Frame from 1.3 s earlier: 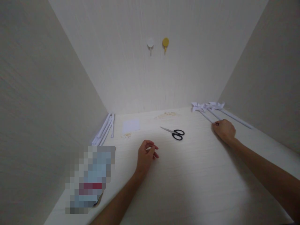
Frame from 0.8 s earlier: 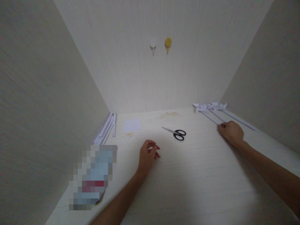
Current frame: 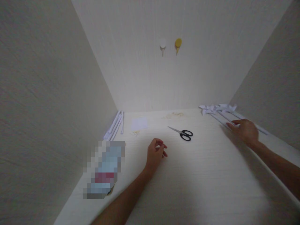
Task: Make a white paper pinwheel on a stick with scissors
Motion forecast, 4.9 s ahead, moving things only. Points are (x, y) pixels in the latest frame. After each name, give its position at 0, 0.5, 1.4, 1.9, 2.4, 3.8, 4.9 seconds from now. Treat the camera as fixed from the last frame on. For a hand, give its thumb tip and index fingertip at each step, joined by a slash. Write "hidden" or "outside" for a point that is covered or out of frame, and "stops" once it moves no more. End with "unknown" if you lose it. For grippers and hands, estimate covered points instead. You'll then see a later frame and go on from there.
left hand: (164, 145)/(163, 143) (164, 148)/(164, 146) (164, 150)/(164, 146) stops
right hand: (228, 122)/(232, 122) (155, 125)/(156, 121) (142, 129)/(146, 128) (144, 126)/(144, 127) (147, 125)/(147, 126) stops

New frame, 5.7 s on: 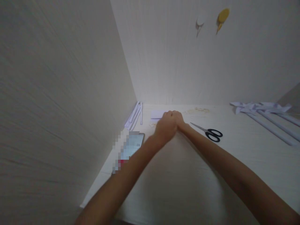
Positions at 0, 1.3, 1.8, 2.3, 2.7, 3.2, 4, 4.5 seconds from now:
square white paper sheet: (158, 114) (161, 113) (162, 112) (162, 113) (158, 99) (191, 120) (189, 142) (188, 143)
left hand: (175, 125)/(178, 122) (166, 111)/(162, 115) (167, 112)/(163, 114) (160, 112)/(158, 113) (156, 100)/(153, 100) (185, 123)/(181, 124) (182, 136)/(178, 144) (181, 137)/(174, 145)
right hand: (167, 117)/(166, 119) (168, 111)/(167, 111) (167, 110)/(168, 111) (167, 115)/(170, 112) (170, 113)/(170, 112) (197, 132)/(199, 135) (199, 153)/(204, 158) (211, 152)/(205, 147)

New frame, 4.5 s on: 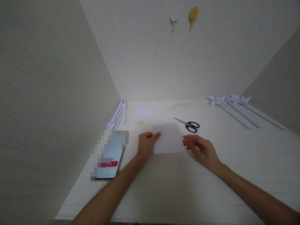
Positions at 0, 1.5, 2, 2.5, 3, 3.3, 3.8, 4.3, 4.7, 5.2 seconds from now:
square white paper sheet: (167, 138) (175, 160) (177, 159) (180, 161) stops
left hand: (161, 133)/(155, 141) (169, 172)/(176, 157) (166, 171)/(175, 158) (168, 175)/(177, 163) (168, 173)/(178, 163) (168, 172)/(177, 164) (168, 173)/(176, 164) (168, 174)/(176, 164) (168, 171)/(176, 157) (169, 169)/(177, 158)
right hand: (187, 144)/(182, 140) (181, 151)/(186, 157) (178, 147)/(181, 153) (179, 147)/(180, 151) (179, 145)/(180, 150) (179, 146)/(180, 151) (179, 145)/(180, 150) (179, 146)/(180, 150) (179, 146)/(179, 149) (182, 171)/(175, 160)

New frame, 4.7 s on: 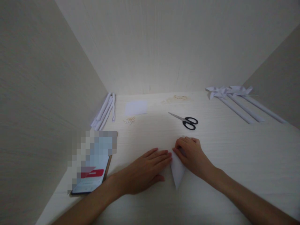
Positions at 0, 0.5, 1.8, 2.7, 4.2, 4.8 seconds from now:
square white paper sheet: (178, 166) (178, 166) (181, 163) (180, 163) (165, 141) (163, 139)
left hand: (163, 180)/(173, 162) (165, 178)/(174, 163) (165, 174)/(173, 164) (165, 174)/(172, 163) (161, 159)/(163, 145) (160, 160)/(162, 145)
right hand: (175, 147)/(176, 151) (180, 178)/(172, 164) (196, 219)/(180, 188) (198, 165)/(190, 144) (178, 165)/(167, 144) (181, 170)/(168, 151)

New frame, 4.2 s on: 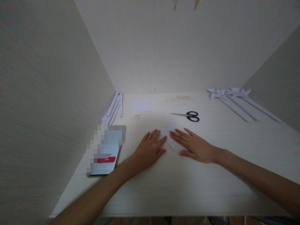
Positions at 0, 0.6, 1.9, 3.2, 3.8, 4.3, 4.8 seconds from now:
square white paper sheet: (169, 134) (167, 132) (166, 133) (163, 133) (167, 135) (172, 137) (177, 143)
left hand: (165, 150)/(166, 138) (165, 150)/(166, 138) (163, 147)/(163, 136) (163, 147)/(162, 135) (169, 156)/(168, 138) (170, 165)/(170, 142) (175, 174)/(175, 148)
right hand: (180, 155)/(170, 136) (183, 159)/(171, 142) (170, 146)/(165, 133) (175, 133)/(168, 132) (176, 135)/(168, 137) (178, 134)/(178, 136) (172, 135)/(176, 137)

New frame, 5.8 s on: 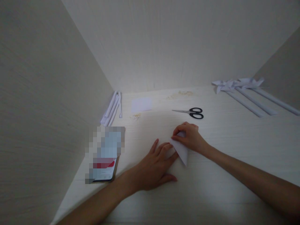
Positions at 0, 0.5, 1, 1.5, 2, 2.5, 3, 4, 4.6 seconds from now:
square white paper sheet: (180, 148) (180, 149) (180, 149) (180, 148) (186, 146) (182, 142) (183, 144) (177, 140) (178, 140)
left hand: (177, 183)/(180, 154) (177, 181)/(180, 154) (177, 181)/(179, 155) (175, 170)/(177, 149) (177, 166)/(178, 147) (177, 163)/(177, 147) (176, 164)/(177, 148) (174, 162)/(176, 146) (172, 163)/(176, 147)
right hand: (172, 136)/(173, 137) (172, 136)/(173, 137) (172, 136)/(173, 137) (174, 132)/(173, 133) (190, 169)/(178, 149) (192, 145)/(183, 130) (205, 185)/(186, 159) (210, 175)/(192, 153) (174, 132)/(166, 121)

